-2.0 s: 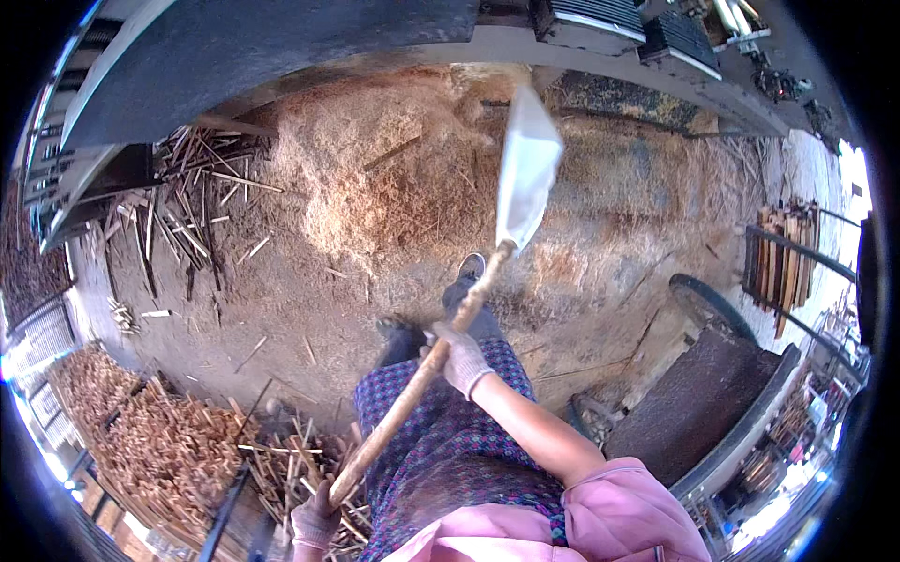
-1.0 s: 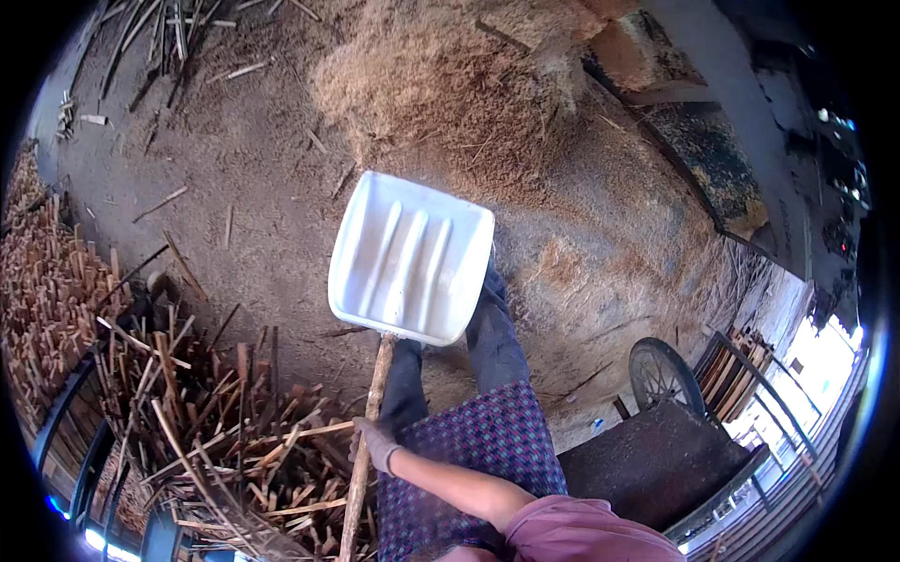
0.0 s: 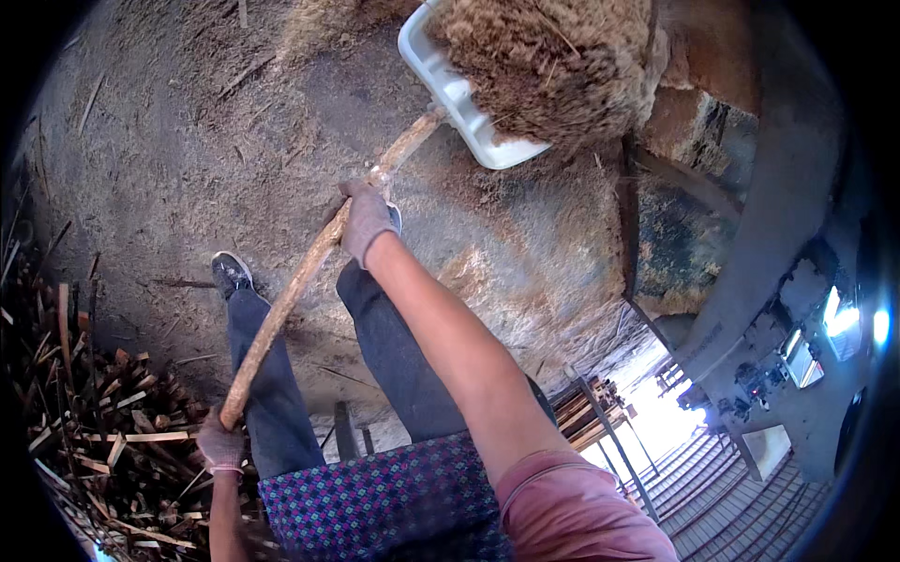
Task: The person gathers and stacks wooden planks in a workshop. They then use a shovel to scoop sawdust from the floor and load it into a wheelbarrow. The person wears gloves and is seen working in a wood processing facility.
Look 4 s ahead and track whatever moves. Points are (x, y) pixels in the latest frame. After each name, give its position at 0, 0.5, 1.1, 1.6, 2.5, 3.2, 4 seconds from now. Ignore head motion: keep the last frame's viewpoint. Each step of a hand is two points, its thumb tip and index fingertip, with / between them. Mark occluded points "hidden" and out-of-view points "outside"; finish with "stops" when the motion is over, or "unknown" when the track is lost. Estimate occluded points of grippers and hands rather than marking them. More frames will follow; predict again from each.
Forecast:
white scoop shovel with wooden handle: (411, 140) (410, 186) (480, 228) (489, 254) (611, 391) outside outside
left hand: (228, 427)/(216, 408) (231, 477)/(212, 458) (224, 453)/(207, 440) (175, 443)/(162, 425) unknown
right hand: (335, 189)/(331, 202) (343, 233)/(339, 245) (406, 248)/(399, 261) (414, 264)/(410, 276) (535, 388)/(524, 399) (611, 542)/(602, 542) outside

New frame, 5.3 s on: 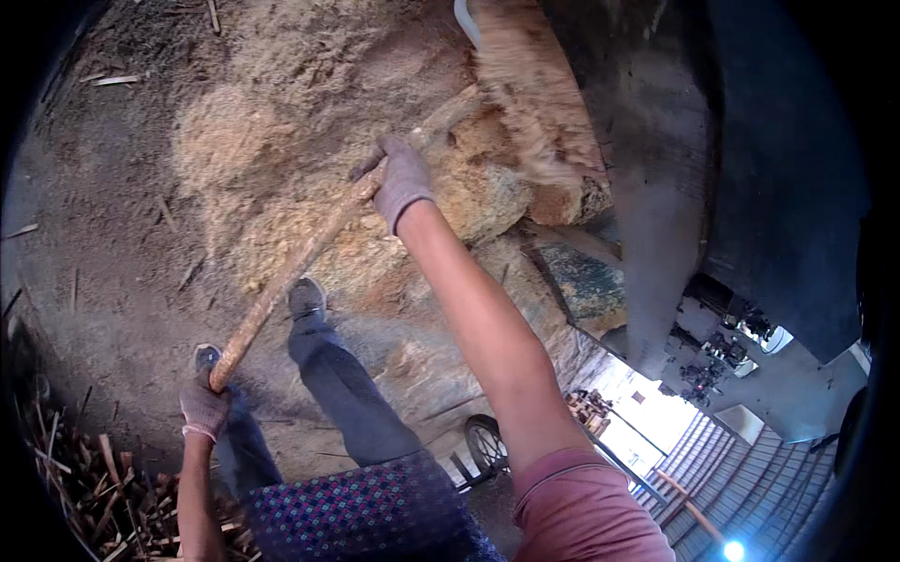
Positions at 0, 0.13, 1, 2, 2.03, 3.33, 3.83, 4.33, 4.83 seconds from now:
white scoop shovel with wooden handle: (439, 122) (437, 127) (310, 303) (578, 523) (589, 523) (592, 545) (206, 508) (255, 293) (269, 271)
left hand: (221, 395)/(214, 384) (229, 393)/(222, 380) outside outside outside outside unknown
right hand: (379, 143)/(371, 144) (388, 139)/(379, 140) (254, 355)/(257, 365) (536, 558)/outside (554, 557)/outside (556, 556)/(544, 561) (189, 549)/(186, 551) (223, 344)/(218, 352) (220, 349)/(221, 361)

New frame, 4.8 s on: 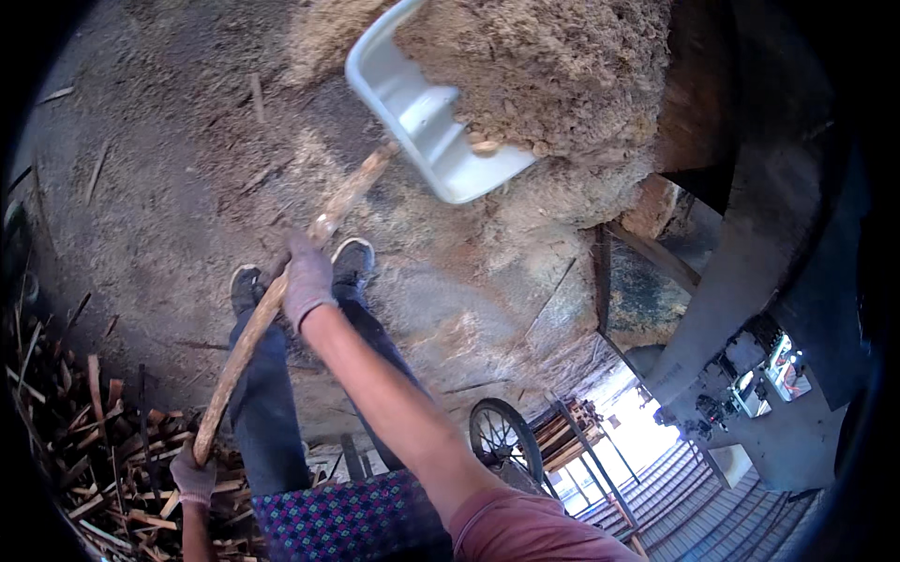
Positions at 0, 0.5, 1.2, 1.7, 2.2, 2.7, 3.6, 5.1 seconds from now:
white scoop shovel with wooden handle: (368, 171) (403, 159) (477, 113) (410, 229) (424, 446) (583, 524) outside (412, 255)
left hand: (207, 463)/(194, 445) (210, 436)/(199, 423) (243, 383)/(233, 362) (234, 527)/(216, 510) outside outside outside (245, 475)/(233, 459)
right hand: (291, 235)/(286, 250) (322, 210)/(318, 222) (402, 144)/(396, 152) (329, 293)/(324, 309) (332, 477)/(337, 484) outside outside (360, 278)/(350, 291)

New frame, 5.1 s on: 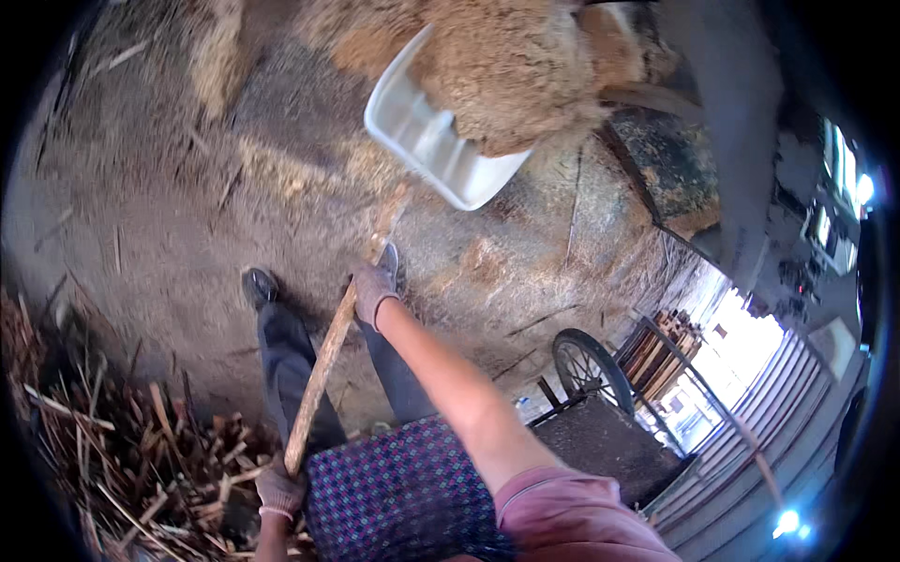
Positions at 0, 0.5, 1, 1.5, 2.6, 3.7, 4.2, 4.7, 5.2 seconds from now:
white scoop shovel with wooden handle: (392, 211) (383, 161) (414, 218) (503, 394) outside (267, 404) (207, 210) (314, 129) outside
left hand: (295, 476)/(283, 463) (267, 424)/(260, 415) (283, 487)/(272, 473) outside/(235, 553) outside outside (185, 517)/(169, 506) (228, 443)/(211, 427) (209, 288)/(197, 266)
right hand: (347, 254)/(343, 270) (326, 223)/(326, 234) (344, 280)/(343, 289) (380, 417)/(379, 432) (595, 556)/(580, 561) (238, 446)/(244, 461) (165, 289)/(167, 304) (252, 212)/(253, 223) outside

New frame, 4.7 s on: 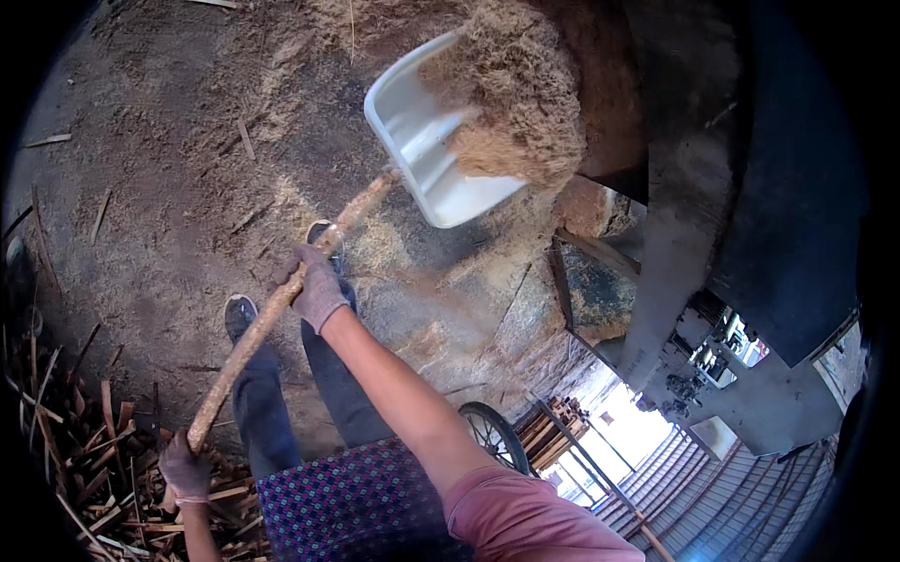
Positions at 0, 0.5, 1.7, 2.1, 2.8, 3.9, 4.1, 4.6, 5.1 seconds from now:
white scoop shovel with wooden handle: (371, 197) (538, 105) (398, 212) (379, 377) (584, 496) outside (570, 539) (334, 399) (361, 185)
left hand: (196, 452)/(182, 433) (239, 301)/(234, 276) (183, 453)/(171, 437) (162, 557)/(145, 533) outside outside/(407, 553) outside outside (231, 496)/(215, 487)
right hand: (296, 245)/(296, 256) (472, 111)/(464, 121) (308, 257)/(307, 270) (283, 407)/(285, 420) (572, 529)/(561, 537) outside (536, 556)/(525, 554) (250, 425)/(248, 434) (286, 262)/(285, 274)

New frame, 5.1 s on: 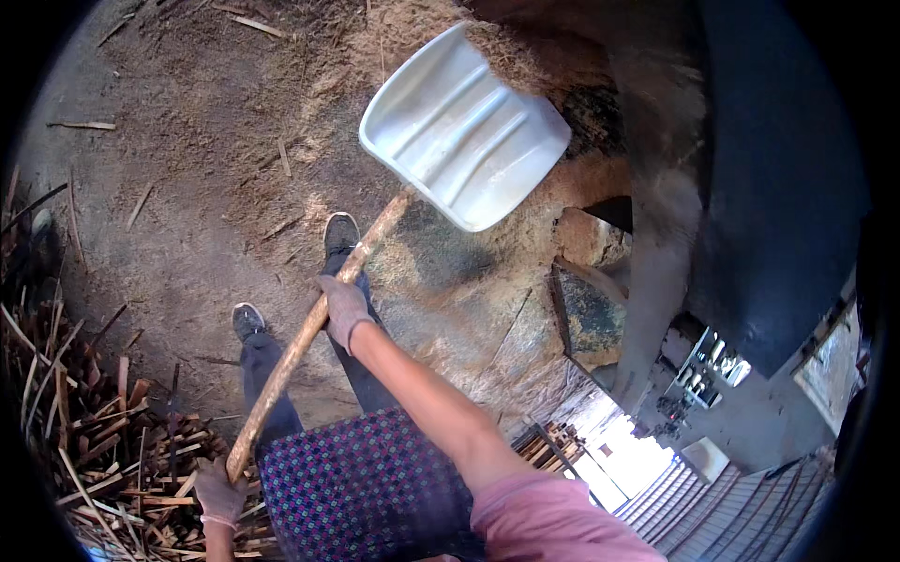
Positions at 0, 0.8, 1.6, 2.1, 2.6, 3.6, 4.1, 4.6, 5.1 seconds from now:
white scoop shovel with wooden handle: (391, 215) (535, 96) (567, 90) (391, 237) (336, 303) (362, 329) (477, 441) (597, 542) outside
left hand: (242, 480)/(228, 470) (265, 302)/(257, 281) (299, 264)/(294, 238) (187, 449)/(175, 433) (192, 497)/(178, 478) (196, 530)/(177, 512) (213, 515)/(199, 493) (516, 559)/(548, 548) outside
right hand: (318, 277)/(316, 287) (478, 104)/(468, 109) (513, 87)/(504, 95) (301, 286)/(299, 299) (272, 344)/(273, 353) (280, 376)/(274, 390) (392, 453)/(384, 463) (596, 555)/(593, 548) outside

